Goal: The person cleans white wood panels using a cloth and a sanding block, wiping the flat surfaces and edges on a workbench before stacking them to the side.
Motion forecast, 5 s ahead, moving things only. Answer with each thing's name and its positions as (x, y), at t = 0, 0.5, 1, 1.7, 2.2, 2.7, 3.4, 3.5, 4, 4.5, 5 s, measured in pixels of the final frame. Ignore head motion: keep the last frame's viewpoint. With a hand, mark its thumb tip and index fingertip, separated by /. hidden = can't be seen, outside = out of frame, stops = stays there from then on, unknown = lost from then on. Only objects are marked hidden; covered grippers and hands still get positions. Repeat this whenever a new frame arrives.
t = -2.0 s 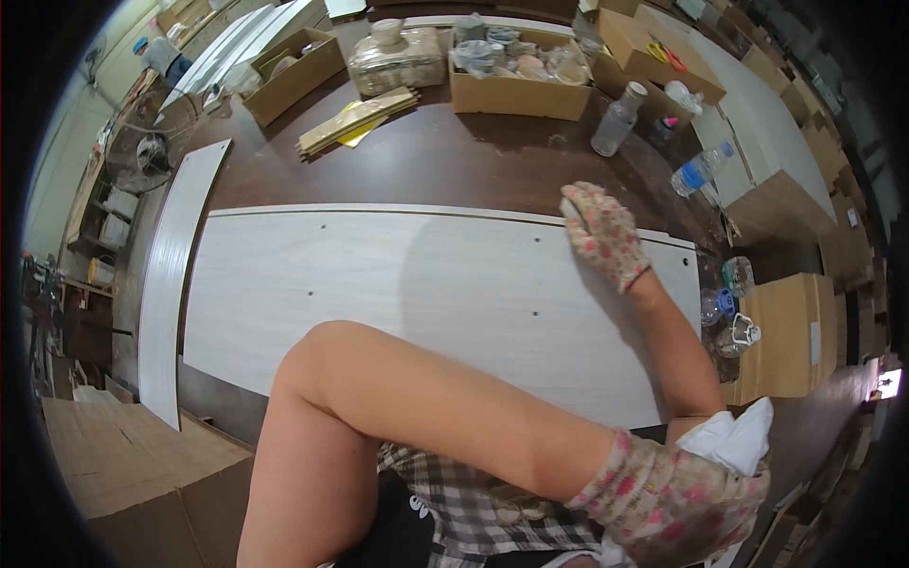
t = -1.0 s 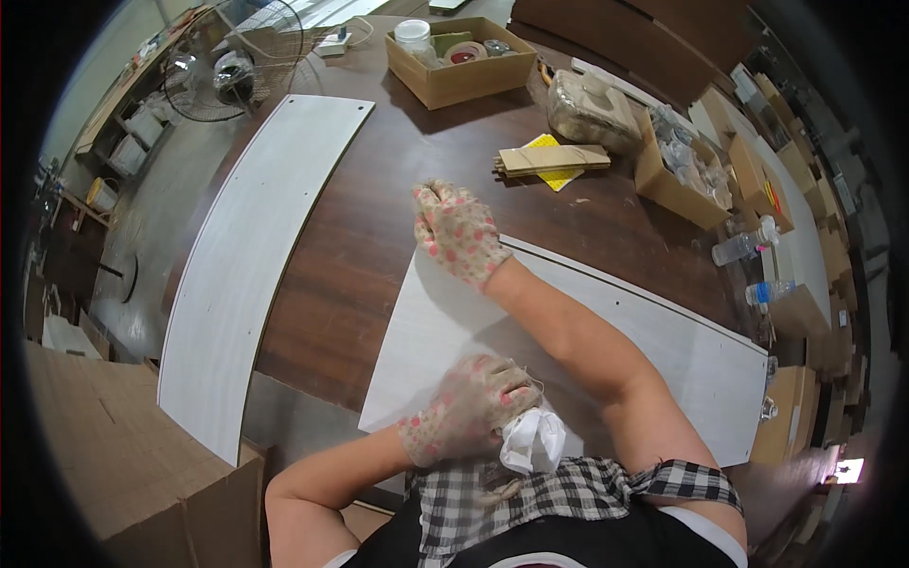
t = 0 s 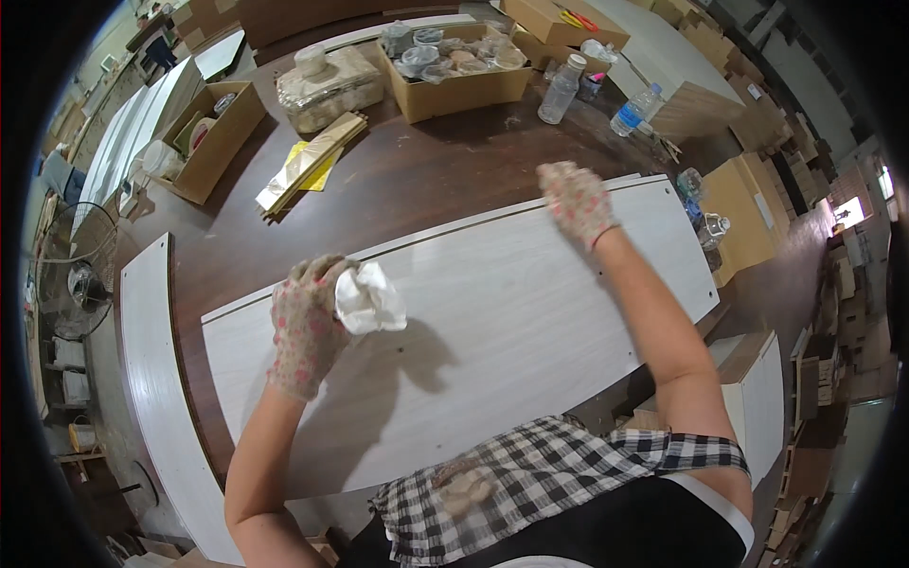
white cloth: (369, 298) (350, 251) (293, 251) (282, 194) (334, 232) (223, 501) (463, 506) (463, 506) (361, 525) (240, 418) (593, 414)
dark sanding block: hidden hidden (638, 154) (707, 241) (680, 309) hidden hidden hidden hidden hidden (708, 265)
left hand: (355, 303)/(350, 265) (343, 262)/(327, 251) (290, 262)/(272, 237) (277, 215)/(271, 197) (306, 254)/(299, 217) (238, 495)/(220, 471) (448, 501)/(444, 490) (446, 504)/(441, 493) (324, 530)/(332, 483) (219, 393)/(217, 375) (565, 401)/(575, 381)
right hand: (547, 184)/(547, 179) (551, 184)/(548, 177) (639, 155)/(633, 142) (705, 241)/(713, 228) (676, 315)/(681, 295) (559, 379)/(554, 356) (464, 442)/(441, 439) (540, 411)/(530, 402) (646, 312)/(651, 288) (699, 280)/(705, 266) (716, 265)/(710, 246)

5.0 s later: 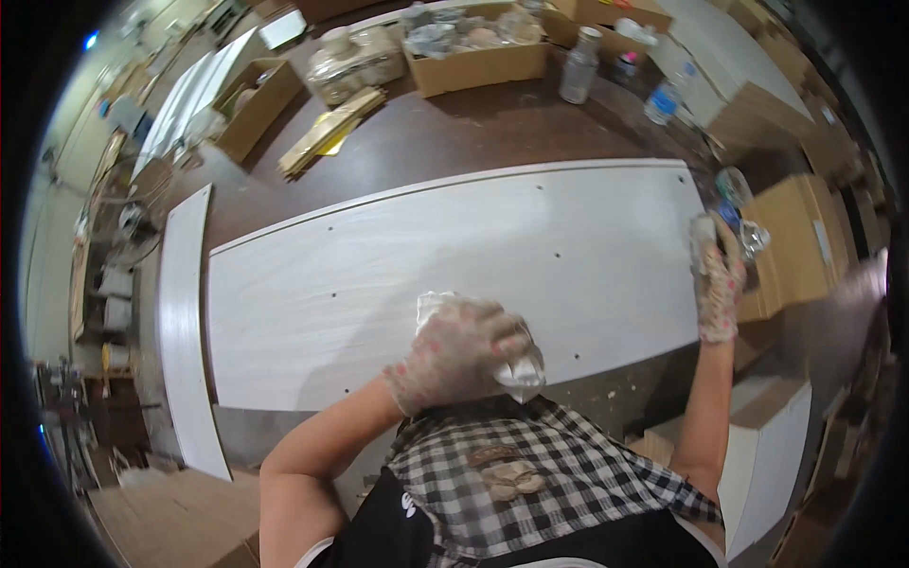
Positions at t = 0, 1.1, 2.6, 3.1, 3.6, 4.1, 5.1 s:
white cloth: (504, 358) (234, 293) (187, 378) (173, 382) (389, 356) (388, 357) (388, 249)
dark sanding block: (703, 239) (728, 190) hidden (686, 189) (339, 220) (264, 242) (452, 186)
wide white wood panel: (454, 281) (454, 281) (463, 281) (483, 290) stops
left hand: (476, 334)/(488, 314) (234, 287)/(226, 288) (190, 377)/(192, 347) (164, 389)/(165, 377) (400, 373)/(395, 343) (419, 380)/(408, 352) (382, 251)/(381, 222)
right hand: (710, 239)/(709, 219) (741, 191)/(743, 175) (767, 265)/(768, 251) (697, 204)/(692, 176) (337, 230)/(333, 209) (263, 248)/(258, 231) (465, 184)/(463, 174)

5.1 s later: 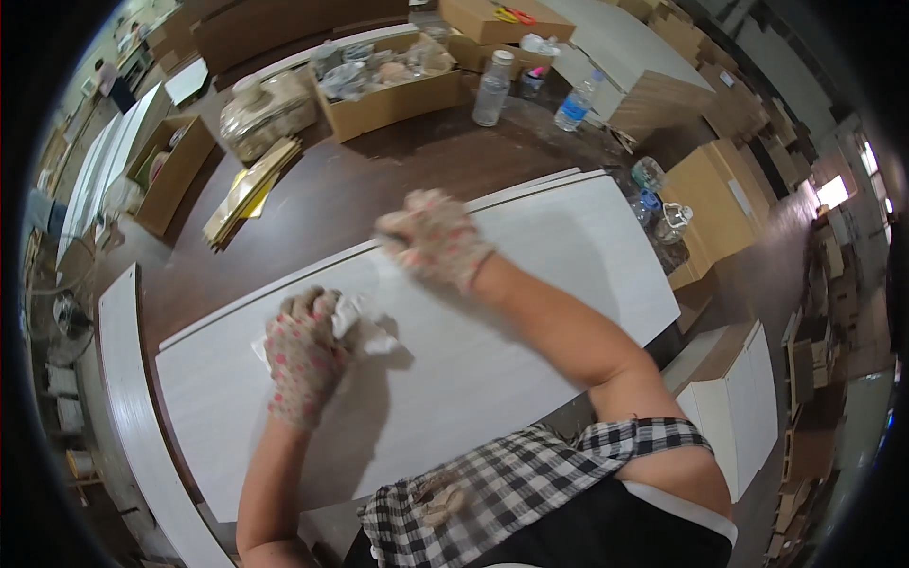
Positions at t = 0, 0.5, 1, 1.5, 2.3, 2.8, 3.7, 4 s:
white cloth: (345, 324) (302, 301) (289, 295) (278, 273) (284, 237) (353, 226) (352, 435) (394, 423)
dark sanding block: (393, 239) (595, 169) (589, 156) (664, 215) (572, 325) (645, 283) (515, 333) (506, 342)
left hand: (339, 327)/(331, 296) (300, 298)/(287, 285) (282, 285)/(271, 270) (275, 264)/(262, 257) (279, 221)/(267, 217) (346, 199)/(335, 187) (329, 445)/(325, 417) (381, 429)/(359, 403)
right hand: (407, 235)/(403, 224) (593, 168)/(597, 166) (585, 165)/(586, 155) (659, 220)/(663, 203) (560, 343)/(567, 314) (638, 285)/(653, 267) (511, 353)/(494, 340) (502, 363)/(482, 351)

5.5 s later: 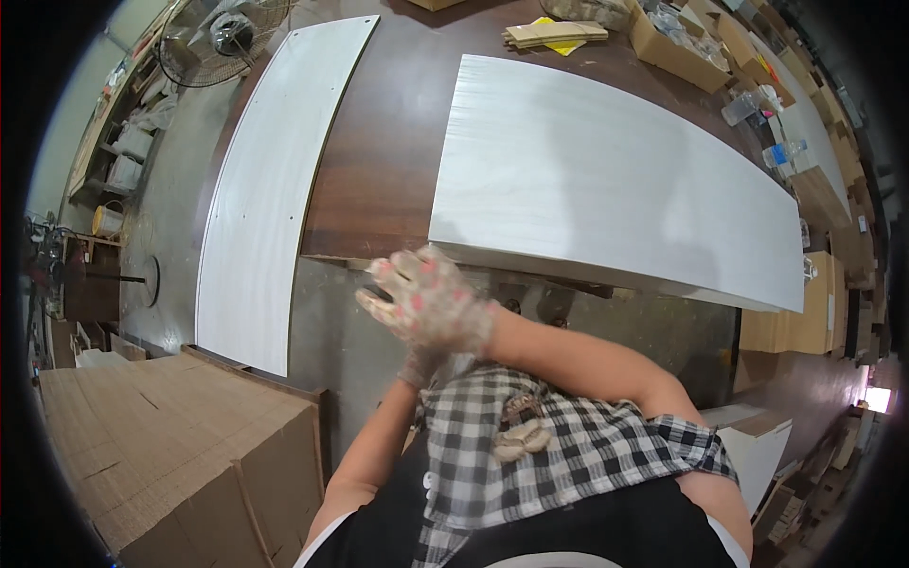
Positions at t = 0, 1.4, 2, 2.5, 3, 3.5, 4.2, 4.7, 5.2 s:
white cloth: hidden (510, 231) (521, 86) (499, 92) (498, 98) (504, 131) (524, 134) (536, 128) (616, 207)
dark sanding block: (378, 290) (745, 278) (681, 293) (677, 306) (681, 290) (662, 123) (655, 123) (644, 219) (610, 196)
left hand: (445, 313)/(452, 315) (510, 220)/(517, 206) (531, 75)/(524, 60) (506, 77)/(493, 70) (499, 85)/(487, 71) (496, 120)/(484, 104) (521, 121)/(505, 109) (540, 127)/(525, 116) (606, 200)/(619, 179)
right hand: (388, 310)/(360, 296) (739, 273)/(756, 269) (680, 289)/(696, 275) (674, 298)/(688, 285) (677, 291)/(692, 273) (651, 119)/(653, 106) (647, 124)/(644, 103) (630, 232)/(644, 205) (602, 226)/(611, 190)

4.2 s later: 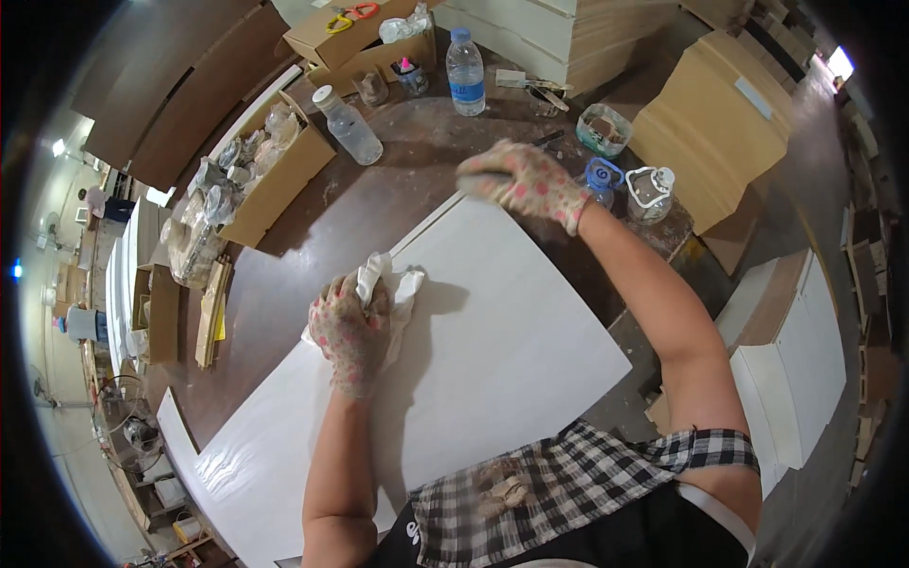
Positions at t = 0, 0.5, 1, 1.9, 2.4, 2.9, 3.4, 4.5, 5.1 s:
white cloth: (388, 288) (396, 271) (488, 300) (371, 284) (359, 294) (351, 304) (349, 303) (352, 269) (347, 251)
dark sanding block: (483, 183) (549, 245) (502, 259) hidden hidden hidden hidden hidden (468, 282)
small beige piece: hidden hidden hidden (585, 149) (484, 202) (437, 232) (429, 234) (418, 202) (480, 217)
left hand: (378, 282)/(362, 279) (397, 269)/(383, 267) (478, 300)/(475, 277) (349, 272)/(349, 269) (335, 288)/(330, 271) (321, 299)/(319, 278) (320, 292)/(319, 273) (320, 252)/(324, 239) (320, 234)/(326, 221)
right hand: (476, 193)/(464, 173) (546, 264)/(541, 235) (514, 287)/(499, 254) (588, 151)/(584, 131) (504, 191)/(476, 175) (454, 240)/(434, 226) (443, 233)/(426, 221) (421, 201)/(413, 188) (485, 213)/(475, 194)

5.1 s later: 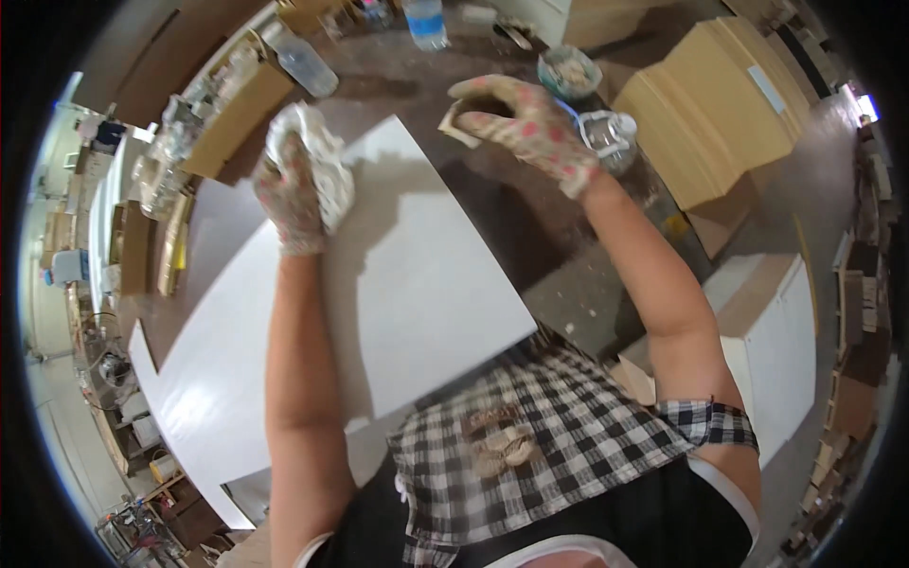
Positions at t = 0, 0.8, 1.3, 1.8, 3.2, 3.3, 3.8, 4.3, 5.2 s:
white cloth: (315, 156) (295, 175) (291, 173) (283, 161) (489, 306) (425, 298) (444, 331) (428, 348) (304, 443)
small beige piece: (457, 125) (502, 300) (497, 289) (485, 280) (556, 233) (556, 241) (512, 292) (588, 228) (282, 396)
left hand: (288, 137)/(297, 126) (271, 152)/(276, 149) (265, 153)/(270, 148) (262, 147)/(267, 139) (474, 308)/(474, 278) (429, 312)/(425, 284) (464, 348)/(460, 324) (456, 360)/(429, 338) (288, 448)/(287, 441)
right hand: (462, 120)/(456, 101) (511, 317)/(514, 292) (512, 306)/(511, 284) (501, 295)/(499, 274) (571, 239)/(571, 218) (567, 249)/(566, 226) (530, 300)/(527, 280) (614, 227)/(596, 203) (284, 390)/(272, 386)

